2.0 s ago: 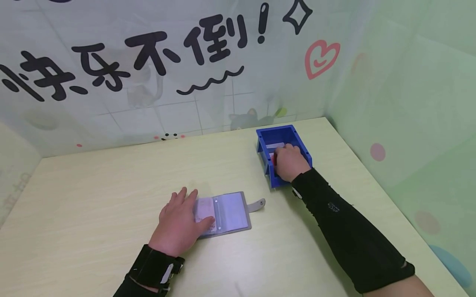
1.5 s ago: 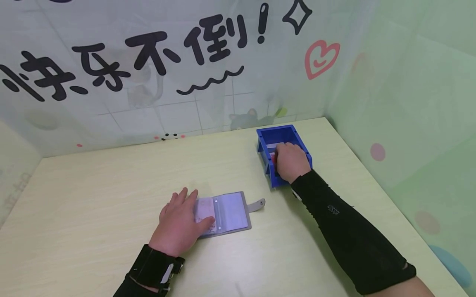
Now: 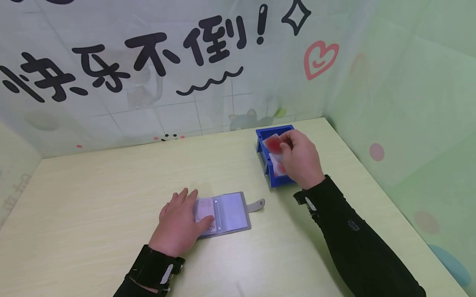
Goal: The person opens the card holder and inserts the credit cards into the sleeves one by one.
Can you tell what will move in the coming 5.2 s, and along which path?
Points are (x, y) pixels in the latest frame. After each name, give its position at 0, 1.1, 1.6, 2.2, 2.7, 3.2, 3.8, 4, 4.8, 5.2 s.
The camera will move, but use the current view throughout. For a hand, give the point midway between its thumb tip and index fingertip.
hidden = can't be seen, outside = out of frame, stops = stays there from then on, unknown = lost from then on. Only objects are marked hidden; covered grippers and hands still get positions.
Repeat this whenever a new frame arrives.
white card with red circles: (274, 146) (224, 197) (216, 202) (209, 211) (212, 212) (215, 213) (219, 212) (221, 211) (227, 210) (230, 211)
left hand: (203, 202) (212, 194) (206, 191) (201, 199) (203, 201) (206, 202) (209, 202) (212, 202) (217, 202) (218, 204)
right hand: (276, 143) (228, 182) (225, 188) (231, 199) stops

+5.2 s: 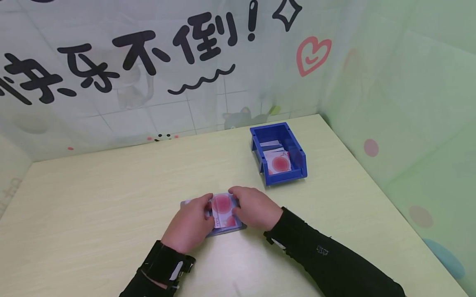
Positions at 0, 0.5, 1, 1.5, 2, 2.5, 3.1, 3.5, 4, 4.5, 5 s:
white card with red circles: (224, 210) (225, 211) (225, 211) (225, 211) (226, 211) (223, 209) (224, 208) (219, 207) (214, 208) (204, 213) (200, 216)
left hand: (212, 204) (214, 205) (214, 205) (213, 205) (214, 206) (214, 207) (198, 206) (197, 207) (196, 203) stops
right hand: (228, 198) (227, 198) (228, 194) (227, 191) (229, 188) (225, 195) (226, 200) (219, 198) (212, 207) (210, 215) (206, 222)

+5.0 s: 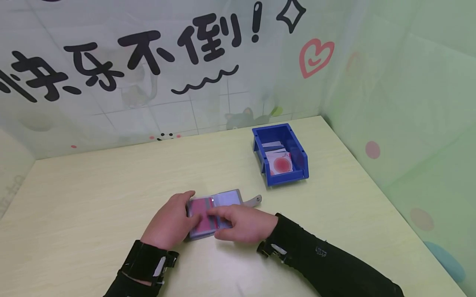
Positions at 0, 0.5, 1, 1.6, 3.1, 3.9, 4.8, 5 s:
white card with red circles: (280, 164) (280, 164) (280, 164) (272, 163) (273, 161) (261, 161) (224, 205) (224, 207)
right hand: (208, 221) (228, 191) (271, 156) (267, 159) (271, 156) (260, 152) (224, 193) (223, 195)

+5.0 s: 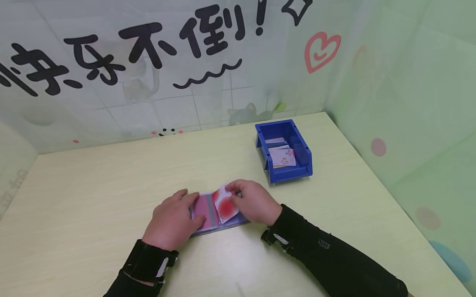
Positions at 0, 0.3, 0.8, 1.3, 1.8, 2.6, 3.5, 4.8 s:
white card with red circles: (226, 204) (224, 206) (219, 208) (214, 209) (209, 210) (205, 212) (203, 214) (209, 206)
left hand: (200, 203) (200, 204) (201, 203) (202, 204) (202, 204) (201, 203) (200, 204) (207, 194)
right hand: (225, 192) (224, 194) (221, 198) (218, 201) (215, 205) (211, 205) (229, 210) (228, 212)

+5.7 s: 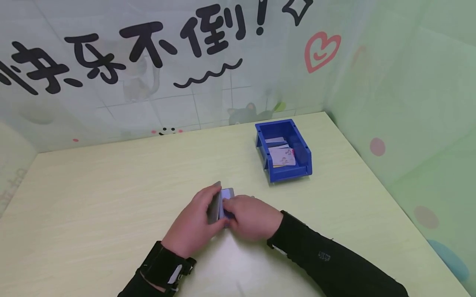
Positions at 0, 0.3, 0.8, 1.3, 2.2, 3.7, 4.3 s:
right hand: (225, 215) (230, 209) (239, 201) (228, 201) (222, 201) stops

